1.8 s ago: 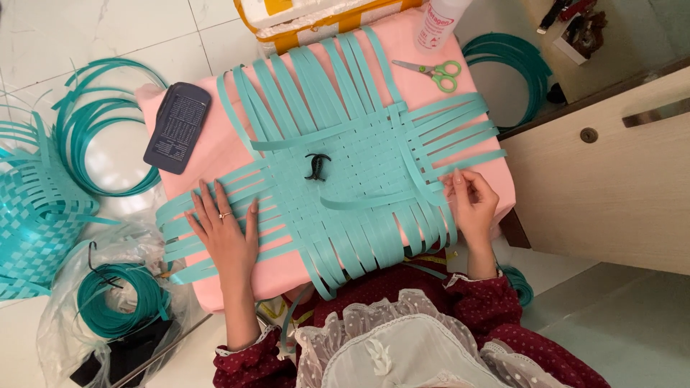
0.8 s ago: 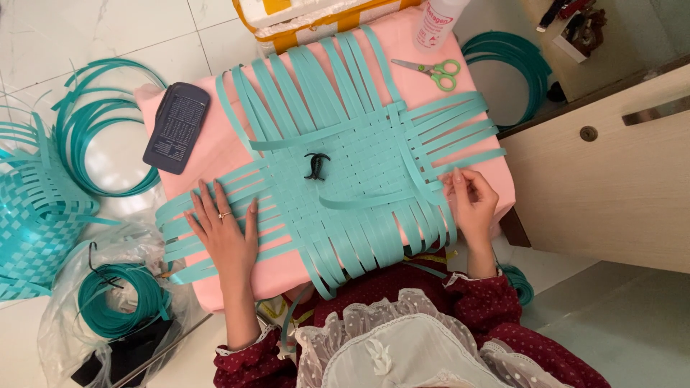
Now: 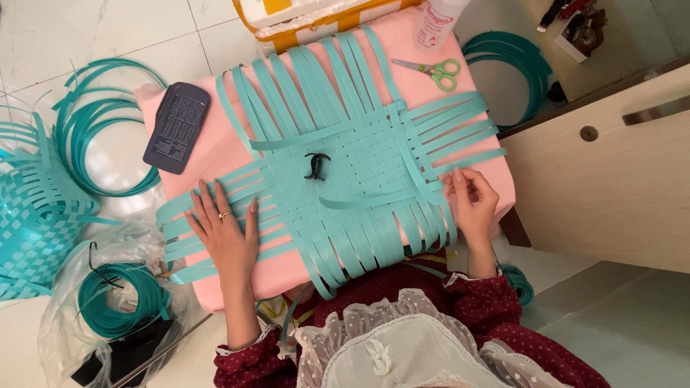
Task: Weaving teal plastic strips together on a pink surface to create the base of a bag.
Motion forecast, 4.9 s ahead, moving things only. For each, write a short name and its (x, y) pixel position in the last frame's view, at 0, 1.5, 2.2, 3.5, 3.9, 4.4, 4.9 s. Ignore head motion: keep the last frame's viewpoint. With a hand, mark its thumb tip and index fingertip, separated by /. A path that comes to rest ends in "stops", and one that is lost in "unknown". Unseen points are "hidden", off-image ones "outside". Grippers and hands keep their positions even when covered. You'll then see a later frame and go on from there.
right hand: (452, 169)/(446, 173) (428, 189)/(442, 177) (464, 185)/(450, 184) (461, 182)/(452, 183) (461, 182)/(450, 184) stops

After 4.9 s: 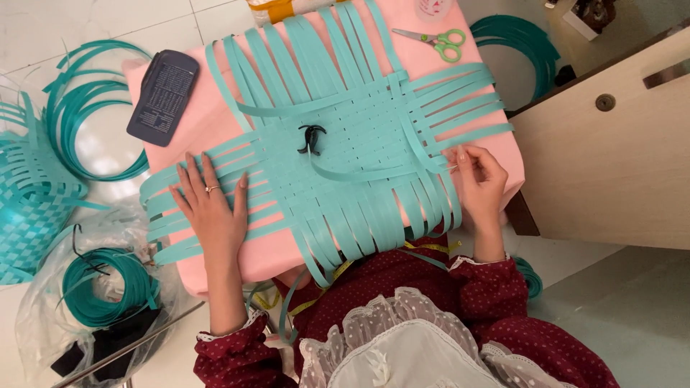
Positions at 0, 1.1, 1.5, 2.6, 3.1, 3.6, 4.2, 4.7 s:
teal plastic strip: (379, 175) (378, 174) (380, 173) (405, 168) (399, 183) (423, 171) (548, 127) (492, 149)
right hand: (459, 150)/(451, 150) (456, 148)/(451, 148) (449, 157)/(456, 151) (433, 176)/(438, 164) (434, 174)/(445, 157) (462, 147)/(455, 136) (521, 128)/(611, 135) (506, 146)/(504, 139)

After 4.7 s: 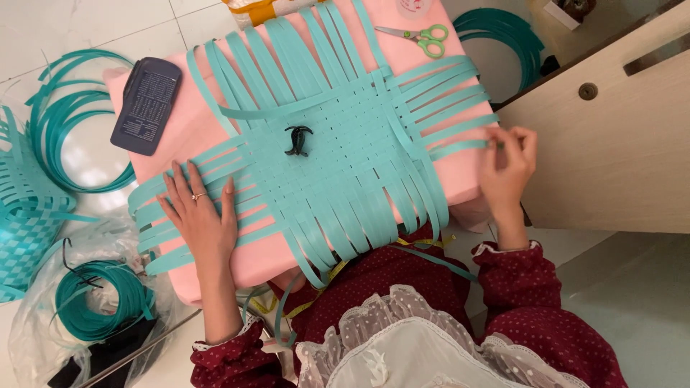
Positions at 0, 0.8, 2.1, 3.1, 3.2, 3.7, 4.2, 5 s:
teal plastic strip: (474, 144) (472, 138) (473, 122) stops
left hand: (233, 182)/(190, 164) (231, 182)/(191, 164) (276, 240)/(214, 133) (283, 234)/(227, 135) (282, 231)/(228, 138) (279, 226)/(227, 140) (312, 214)/(243, 121) (325, 210)/(267, 125)
right hand: (491, 140)/(489, 133) (439, 163)/(438, 143) (414, 126)/(405, 80) (416, 162)/(401, 102) (416, 155)/(400, 106) (416, 132)/(397, 106) (431, 170)/(402, 90) (356, 196)/(307, 93)

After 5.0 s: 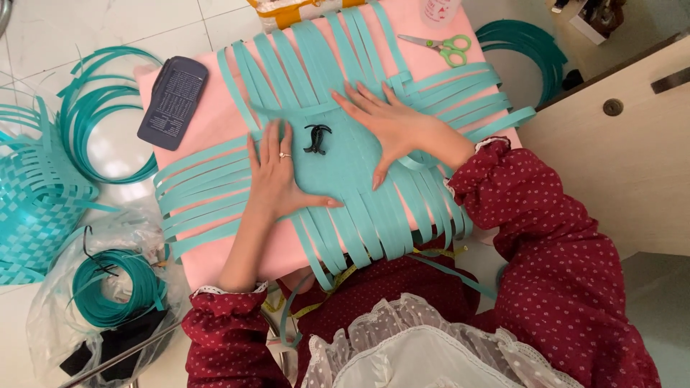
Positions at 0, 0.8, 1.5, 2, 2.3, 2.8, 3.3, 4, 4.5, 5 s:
left hand: (341, 209)/(289, 123) (337, 206)/(288, 130) (340, 207)/(305, 114) (341, 207)/(307, 117) (309, 220)/(250, 118) (302, 219)/(252, 129) unknown
right hand: (373, 197)/(330, 94) (374, 198)/(326, 89) (378, 197)/(319, 96) (378, 197)/(316, 104) (377, 195)/(317, 105) stops

